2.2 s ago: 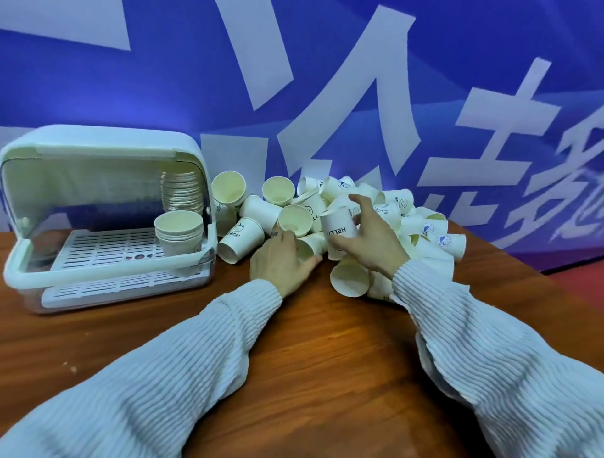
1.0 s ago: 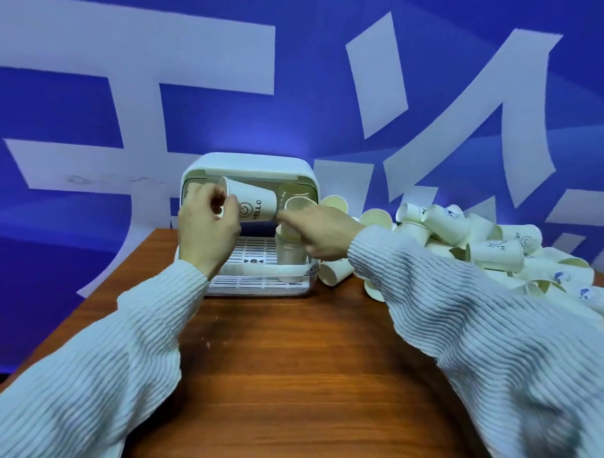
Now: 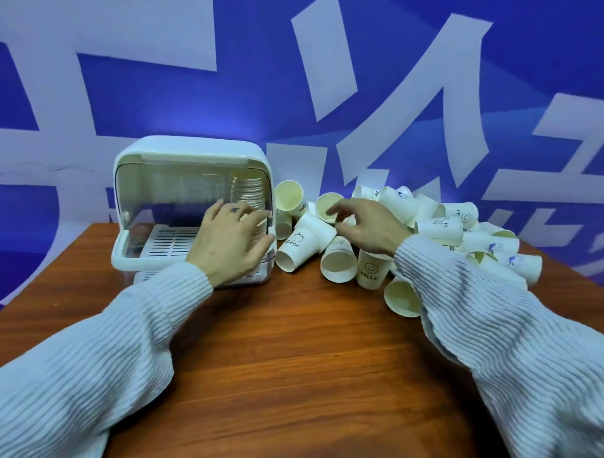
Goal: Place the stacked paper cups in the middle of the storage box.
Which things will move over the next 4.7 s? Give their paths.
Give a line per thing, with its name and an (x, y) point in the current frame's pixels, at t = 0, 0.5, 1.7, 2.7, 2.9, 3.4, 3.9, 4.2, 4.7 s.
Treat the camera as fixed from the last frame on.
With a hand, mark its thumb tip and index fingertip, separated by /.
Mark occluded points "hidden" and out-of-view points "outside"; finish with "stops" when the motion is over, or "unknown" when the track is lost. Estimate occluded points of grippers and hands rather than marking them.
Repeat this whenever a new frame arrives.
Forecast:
white HELLO smiley paper cup: (229, 198) (243, 225) hidden hidden hidden hidden hidden hidden hidden
white paper cup with black print: (297, 249) (307, 243) (194, 180) (241, 219) (241, 219) (241, 219) hidden hidden hidden
white paper cup with blue logo: hidden (364, 217) (258, 183) hidden hidden hidden hidden hidden hidden
white paper cup: (339, 260) (347, 253) (329, 289) (329, 289) (285, 294) (289, 270) (188, 175) (195, 186) (245, 218)
white HELLO smiley paper cup: (373, 268) (373, 268) (373, 268) (373, 268) (373, 268) (369, 256) (237, 184) (232, 221) hidden
left hand: (269, 235)/(264, 220) (313, 257)/(296, 243) (218, 196)/(168, 156) (266, 239)/(252, 208) (302, 298)/(298, 271) (282, 249)/(290, 246) (151, 162)/(163, 148) (159, 172)/(166, 154) (226, 203)/(236, 206)
right hand: (339, 225)/(328, 212) (356, 230)/(354, 225) (285, 175)/(284, 168) (326, 207)/(324, 212) (347, 246)/(347, 238) (367, 235)/(355, 226) (261, 176)/(247, 167) (244, 215)/(229, 209) (299, 217)/(289, 208)

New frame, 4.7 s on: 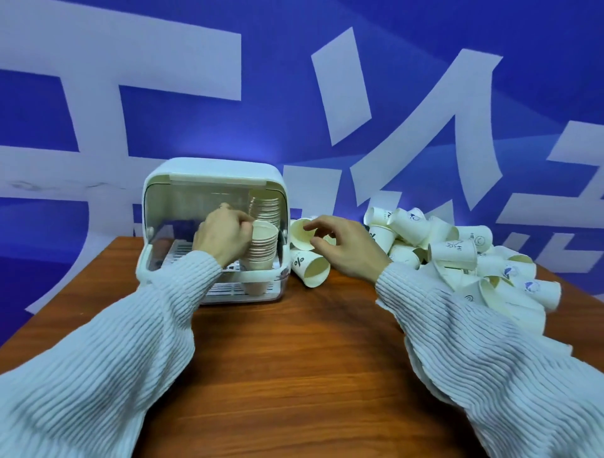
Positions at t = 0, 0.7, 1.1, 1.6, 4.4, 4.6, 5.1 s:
white paper cup with blue logo: (420, 317) (420, 317) (424, 316) (358, 249) (260, 232) (260, 232) hidden
white paper cup with line drawing: hidden (472, 333) (468, 334) (415, 250) hidden hidden hidden
white smiley paper cup: hidden hidden hidden hidden (473, 331) (432, 287) (251, 207)
white paper cup with blue logo: hidden hidden hidden hidden (524, 334) (474, 300) (307, 208)
left hand: (245, 222)/(254, 224) (413, 309)/(413, 284) (410, 307)/(408, 299) (342, 234)/(342, 235) (464, 360)/(473, 302) (433, 315)/(425, 261) (271, 230)/(237, 179)
right hand: (314, 238)/(305, 228) (449, 279)/(448, 283) (478, 326)/(501, 328) (437, 252)/(446, 235) (524, 312)/(523, 310) (484, 280)/(484, 283) (336, 204)/(331, 192)

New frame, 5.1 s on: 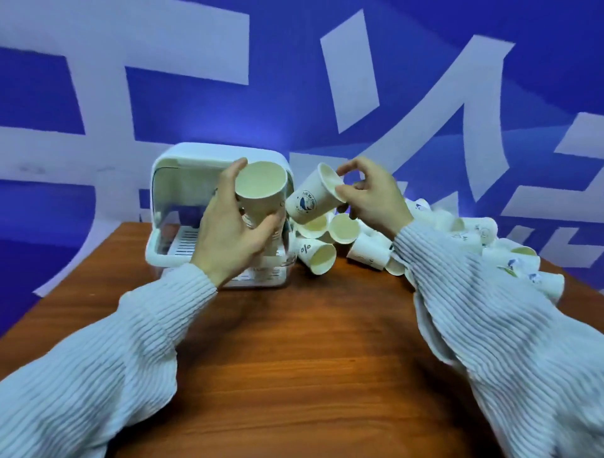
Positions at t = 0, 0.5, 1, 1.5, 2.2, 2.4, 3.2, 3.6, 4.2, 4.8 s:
white smiley paper cup: (261, 189) (207, 180) (259, 175) (270, 207) stops
white paper cup with blue logo: (314, 194) (263, 213) hidden hidden hidden hidden hidden hidden hidden hidden
white percent-sign paper cup: (316, 255) (316, 255) (316, 255) (316, 255) (325, 258) (320, 250) (255, 219) (297, 267) (301, 268) (313, 283)
white HELLO smiley paper cup: hidden hidden hidden hidden hidden hidden (320, 261) (325, 214) (332, 264) (338, 267)
left hand: (279, 214)/(246, 162) (230, 194)/(188, 153) (272, 188)/(248, 152) (283, 216)/(258, 193) (278, 224)/(250, 179) (319, 270)/(312, 215) (265, 224)/(250, 195) (309, 260)/(300, 231) (313, 261)/(303, 236) (322, 267)/(320, 264)
right hand: (343, 190)/(339, 178) (281, 204)/(275, 204) (293, 202)/(292, 198) (307, 218)/(304, 213) (328, 241)/(326, 237) (335, 228)/(332, 230) (317, 256)/(319, 237) (342, 209)/(340, 210) (328, 268)/(333, 236) (341, 261)/(329, 256)

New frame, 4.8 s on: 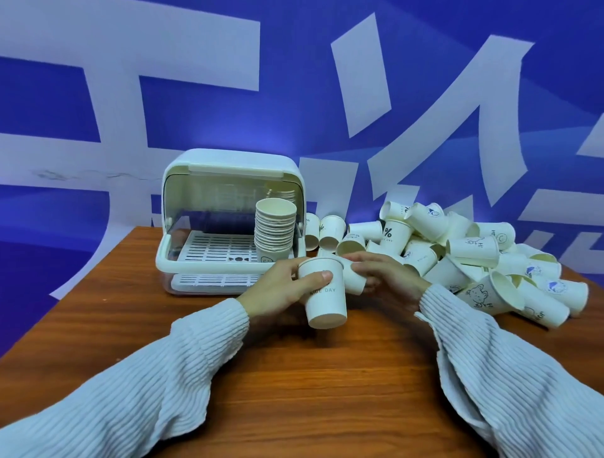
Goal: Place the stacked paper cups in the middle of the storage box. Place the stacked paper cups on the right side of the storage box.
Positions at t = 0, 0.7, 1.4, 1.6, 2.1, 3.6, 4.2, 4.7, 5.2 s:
white percent-sign paper cup: (324, 292) (314, 288) (250, 223) (235, 220) (250, 179) hidden hidden hidden hidden
white HELLO smiley paper cup: (349, 274) (328, 247) (301, 170) (275, 180) (274, 219) hidden hidden hidden hidden
stack of white paper cups: (275, 233) (275, 233) (275, 233) (275, 233) (269, 243) (247, 226) stops
white percent-sign paper cup: hidden (356, 279) (356, 279) (356, 279) hidden (352, 266) (332, 281) (312, 269) (229, 211)
white paper cup: hidden hidden hidden hidden hidden (381, 256) (381, 256) (380, 265) (282, 223)
left hand: (333, 276)/(330, 272) (324, 276)/(316, 259) (253, 213)/(236, 196) (241, 212)/(222, 195) (261, 172)/(238, 148) (315, 255)/(312, 232) (344, 296)/(320, 248) (324, 266)/(299, 229) (242, 205)/(206, 190)
right hand: (352, 269)/(340, 263) (379, 244)/(373, 235) (291, 188)/(309, 158) (267, 199)/(285, 174) (266, 238)/(280, 222) (346, 279)/(349, 252) (372, 273)/(380, 238) (370, 277)/(391, 243) (289, 234)/(297, 233)

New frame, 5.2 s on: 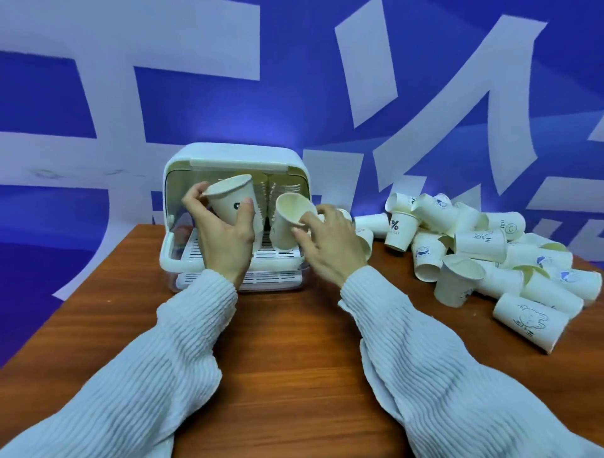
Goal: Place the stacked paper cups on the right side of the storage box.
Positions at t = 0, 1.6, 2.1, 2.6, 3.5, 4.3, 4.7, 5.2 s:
white percent-sign paper cup: (236, 208) (293, 237) (291, 239) (291, 239) hidden hidden hidden hidden
white paper cup with blue logo: (458, 280) (458, 280) (458, 280) (459, 272) (234, 168) (290, 231) stops
white paper cup with cartoon drawing: (530, 321) (530, 321) (530, 321) (518, 312) (289, 209) hidden hidden hidden
white paper cup with black lettering: (362, 243) (362, 243) (362, 243) (362, 243) hidden (354, 244) (368, 247) (324, 263)
left hand: (247, 201)/(209, 186) (312, 242)/(284, 224) (451, 283)/(438, 256) (457, 277)/(454, 272) (220, 169)/(226, 174) (302, 241)/(301, 231) (317, 250)/(303, 218) (335, 278)/(320, 226)
right hand: (296, 229)/(304, 228) (332, 256)/(328, 254) (481, 277)/(485, 262) (553, 306)/(564, 303) (300, 205)/(292, 198) (354, 241)/(354, 223) (392, 245)/(382, 236) (350, 228)/(345, 230)

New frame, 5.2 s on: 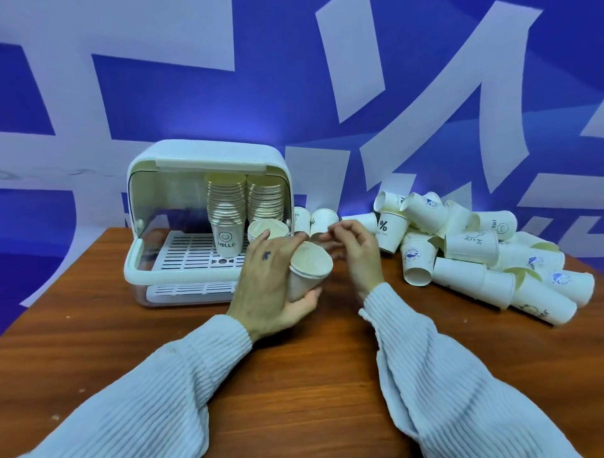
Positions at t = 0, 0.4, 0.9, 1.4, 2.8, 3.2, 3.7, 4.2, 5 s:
white paper cup with black lettering: (306, 272) (277, 240) (209, 210) (218, 204) (270, 234) (270, 234) (270, 234) (270, 234) hidden
white paper cup with small print: (311, 261) (283, 224) (292, 184) (264, 237) hidden hidden hidden hidden hidden
white paper cup with blue logo: (418, 259) (418, 259) (418, 259) (418, 259) (413, 253) (380, 264) (341, 290) (357, 301) (219, 169)
white paper cup with Nice cartoon: (472, 246) (472, 246) (472, 246) (472, 246) (472, 246) (472, 246) (472, 246) (456, 245) (271, 197)
left hand: (317, 288)/(300, 233) (300, 249)/(267, 197) (231, 211)/(221, 181) (235, 197)/(204, 172) (389, 335)/(392, 294) (378, 320)/(375, 282) (351, 280)/(317, 250) (369, 294)/(341, 253) (218, 157)/(192, 142)
right hand: (334, 232)/(328, 234) (294, 232)/(291, 241) (309, 188)/(303, 190) (256, 241)/(255, 224) (404, 270)/(402, 262) (380, 277)/(391, 249) (359, 286)/(361, 287) (481, 246)/(471, 239) (296, 197)/(290, 186)

